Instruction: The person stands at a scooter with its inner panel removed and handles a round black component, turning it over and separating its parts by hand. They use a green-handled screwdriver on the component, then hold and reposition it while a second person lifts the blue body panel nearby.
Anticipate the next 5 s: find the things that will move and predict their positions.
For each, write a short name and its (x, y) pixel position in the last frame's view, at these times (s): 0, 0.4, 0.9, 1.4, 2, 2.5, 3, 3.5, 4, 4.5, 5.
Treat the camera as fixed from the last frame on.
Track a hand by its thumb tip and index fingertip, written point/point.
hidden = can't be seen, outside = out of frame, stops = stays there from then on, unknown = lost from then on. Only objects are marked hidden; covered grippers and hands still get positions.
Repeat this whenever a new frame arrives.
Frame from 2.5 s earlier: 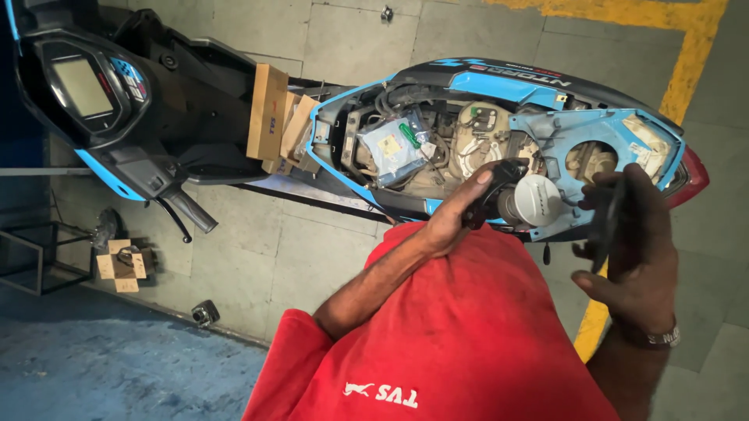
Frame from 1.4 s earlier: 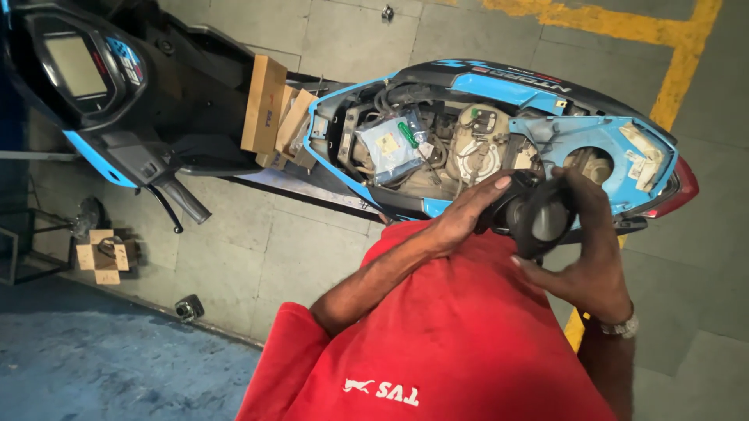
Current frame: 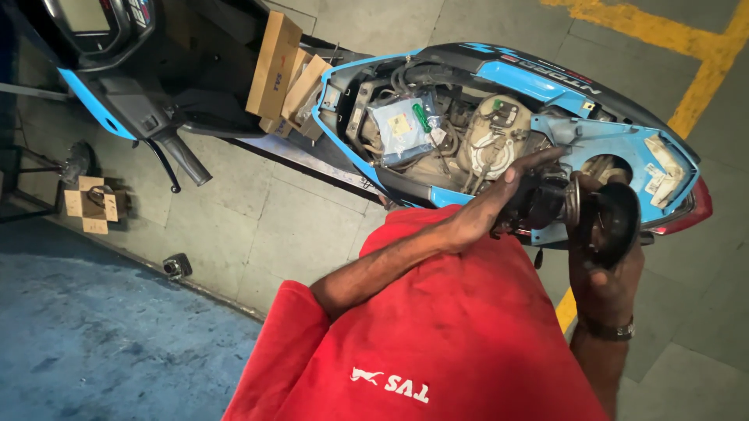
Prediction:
black fuel cap assembly with silver lid: (542, 201) (534, 195) (485, 170) (503, 190) (522, 206) (518, 209) (526, 211) (503, 212) (509, 211) (523, 213) (512, 216)
black plastic ring: (613, 225) (558, 224) (531, 197) (563, 211) (554, 212) (549, 214) (548, 214) (533, 215) (537, 215) (549, 226) (539, 228)
left hand: (510, 169)/(559, 152) (531, 171)/(541, 146) (480, 151)/(496, 145) (499, 170)/(516, 169) (522, 171)/(551, 189) (519, 174)/(550, 192) (513, 179)/(535, 189) (488, 181)/(513, 184) (492, 181)/(514, 185) (500, 188)/(529, 192) (487, 186)/(514, 191)
right hand: (599, 280)/(615, 185) (534, 271)/(578, 180) (495, 247)/(549, 166) (520, 262)/(600, 183) (511, 253)/(594, 176) (510, 254)/(590, 175) (506, 254)/(584, 179) (492, 256)/(560, 180) (501, 259)/(568, 186) (510, 270)/(572, 187) (501, 269)/(572, 188)

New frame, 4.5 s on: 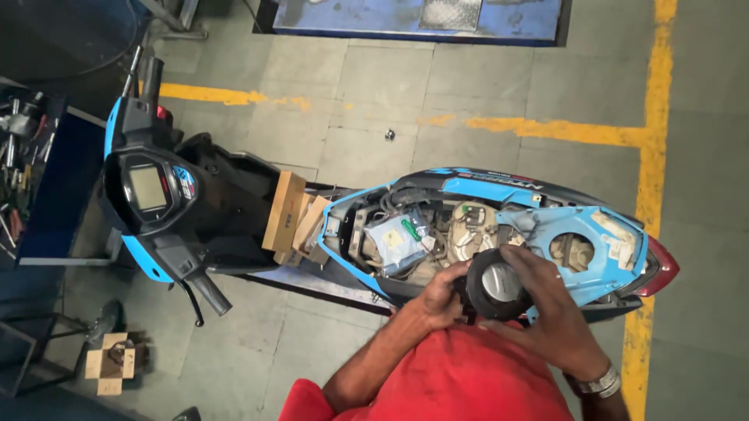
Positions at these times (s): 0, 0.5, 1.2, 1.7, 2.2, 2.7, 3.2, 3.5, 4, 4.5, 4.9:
black fuel cap assembly with silver lid: (496, 284) (492, 290) (473, 292) (469, 287) (472, 272) (459, 278) (463, 274) (479, 270) (472, 284) stops
black plastic ring: (500, 284) (495, 288) (522, 283) (522, 281) (528, 279) (539, 283) (543, 278) (550, 274) (498, 282) (496, 289) (493, 290)
left hand: (470, 265)/(497, 265) (463, 267)/(489, 268) (462, 271)/(488, 285) (453, 262)/(488, 264) (454, 248)/(486, 255) (430, 263)/(497, 259) (436, 251)/(507, 249) (454, 240)/(521, 250) (449, 267)/(469, 262) (445, 267)/(462, 274) (441, 255)/(467, 269)
right hand: (483, 329)/(504, 249) (477, 331)/(505, 250) (496, 327)/(571, 238) (495, 325)/(564, 241) (501, 320)/(564, 247) (509, 325)/(574, 251) (514, 318)/(581, 248) (517, 316)/(582, 246) (481, 324)/(521, 247) (482, 332)/(509, 252) (477, 335)/(506, 255)

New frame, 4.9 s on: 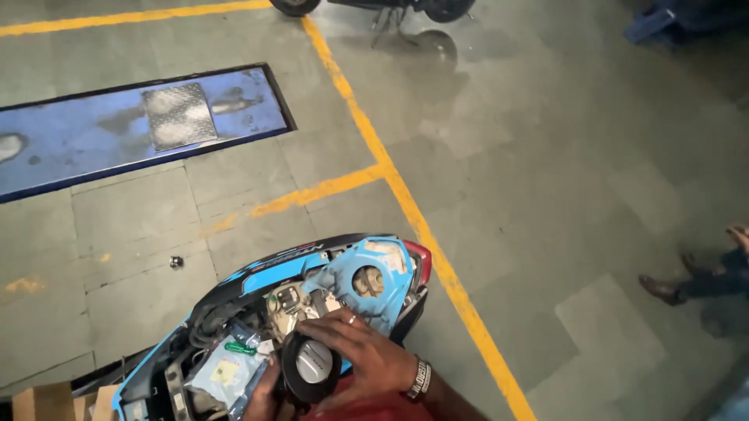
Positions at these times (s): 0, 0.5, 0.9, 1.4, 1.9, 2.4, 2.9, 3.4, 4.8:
black fuel cap assembly with silver lid: (312, 363) (314, 364) (331, 352) (345, 338) (347, 336) (341, 342) (344, 338) (333, 319) (333, 324)
black plastic ring: (311, 365) (311, 364) (325, 351) (326, 344) (326, 343) (324, 349) (330, 341) (349, 289) (310, 300)
left hand: (271, 354)/(304, 348) (275, 337)/(304, 330) (290, 332)/(319, 321) (297, 307)/(339, 292) (305, 305)/(347, 295) (305, 300)/(343, 305) (307, 308)/(338, 295) (295, 320)/(314, 284) (277, 313)/(311, 287)
right hand: (321, 417)/(304, 327) (327, 409)/(303, 328) (330, 404)/(316, 319) (336, 395)/(326, 301) (334, 400)/(328, 303) (338, 402)/(325, 298) (344, 387)/(315, 303) (363, 295)/(352, 277) (373, 337)/(355, 308)

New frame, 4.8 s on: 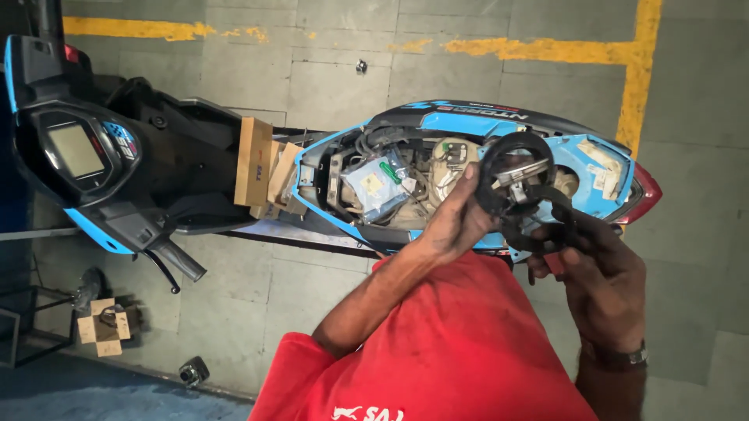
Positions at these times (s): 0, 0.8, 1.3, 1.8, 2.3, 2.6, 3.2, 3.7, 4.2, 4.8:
black fuel cap assembly with silver lid: (527, 210) (536, 211) (529, 208) (533, 216) (528, 217) (524, 213) (524, 223) (545, 246) (537, 231) (530, 219)
black plastic ring: (515, 171) (493, 187) (486, 186) (491, 189) (488, 188) (482, 189) (485, 191) (500, 208) (507, 203) (492, 194)
left hand: (477, 164)/(520, 158) (504, 238)/(508, 177) (506, 216)/(503, 185) (509, 223)/(510, 196) (499, 212)/(507, 190) (497, 225)/(499, 186) (496, 242)/(504, 196) (503, 273)/(529, 207) (519, 270)/(530, 196) (507, 247)/(515, 199)
right hand: (571, 252)/(563, 209) (563, 248)/(559, 212) (553, 235)/(587, 226) (515, 252)/(537, 214) (512, 245)/(534, 211) (514, 244)/(543, 200) (518, 252)/(547, 214) (543, 256)/(594, 234) (534, 249)/(571, 229) (555, 252)/(573, 215)

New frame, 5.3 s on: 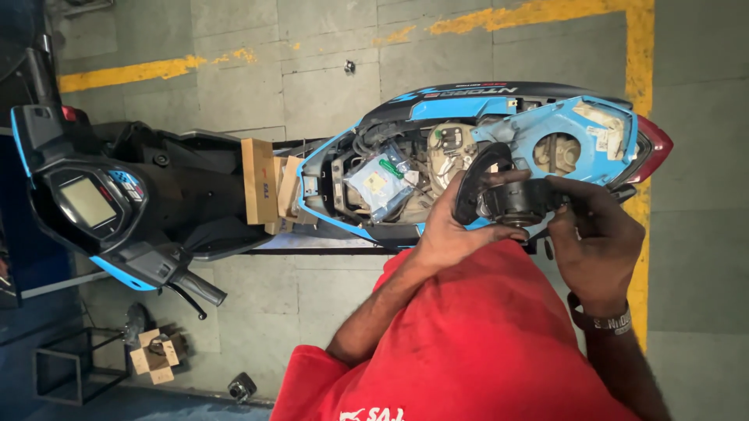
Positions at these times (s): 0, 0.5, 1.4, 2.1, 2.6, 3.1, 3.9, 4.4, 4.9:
black fuel cap assembly with silver lid: (521, 201) (504, 192) (437, 235) (405, 254) hidden hidden (453, 324) (479, 346) (493, 332)
black plastic ring: (480, 182) (468, 174) (421, 208) (396, 233) hidden hidden (430, 309) (450, 326) (464, 306)
green-handled screwdriver: (396, 172) (396, 172) (396, 172) (396, 172) (396, 172) (412, 181) (406, 150) (584, 344) (634, 377)
left hand: (516, 236)/(501, 166) (495, 210)/(481, 159) (423, 243)/(425, 202) (387, 274)/(404, 234) unknown
right hand: (562, 205)/(562, 182) (532, 232)/(555, 195) (476, 287)/(471, 262) (469, 172)/(472, 168) (457, 230)/(458, 228) (454, 209)/(462, 211) (484, 216)/(472, 211) (596, 284)/(577, 307) (648, 296)/(607, 341)

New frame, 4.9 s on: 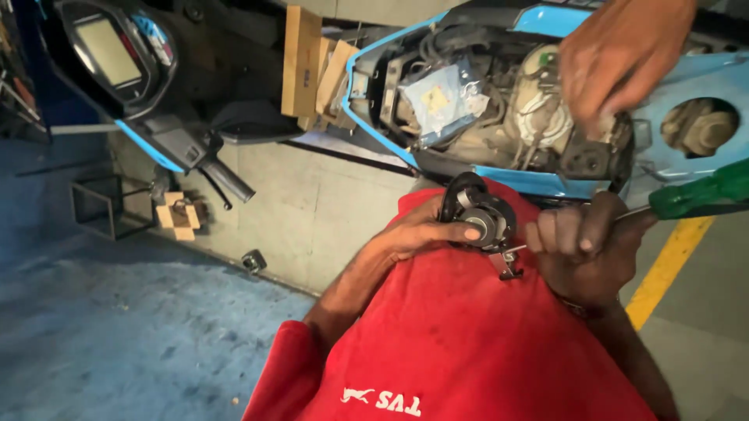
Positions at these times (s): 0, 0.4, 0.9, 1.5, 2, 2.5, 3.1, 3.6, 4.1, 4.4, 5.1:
black fuel cap assembly with silver lid: (485, 225) (494, 225) (490, 226) (492, 229) (503, 236) (505, 245) (510, 244) (509, 238) (508, 237) (508, 238) (496, 222)
black plastic ring: (463, 195) (470, 197) (467, 196) (470, 197) (475, 203) (476, 210) (484, 210) (483, 206) (480, 206) (478, 205) (468, 186)
green-handled screwdriver: (641, 212) (681, 250) (645, 257) (618, 253) (627, 263) (617, 279) (598, 315) (631, 293) (623, 299) (622, 292) (645, 299)
left hand: (476, 234)/(492, 210) (480, 235)/(500, 213) (479, 238)/(506, 212) (479, 246)/(508, 219) (492, 251)/(512, 226) (497, 264)/(510, 242) (507, 258)/(518, 231) (508, 256)/(519, 235) (502, 247)/(521, 230) (503, 256)/(519, 238) (484, 252)/(512, 203)
right hand: (657, 215)/(594, 250) (701, 230)/(620, 258) (719, 238)/(624, 261) (683, 216)/(615, 255) (684, 219)/(621, 262) (723, 248)/(644, 273) (666, 297)/(643, 283) (728, 266)/(642, 285) (731, 275)/(642, 285) (730, 269)/(641, 286) (668, 256)/(630, 251)

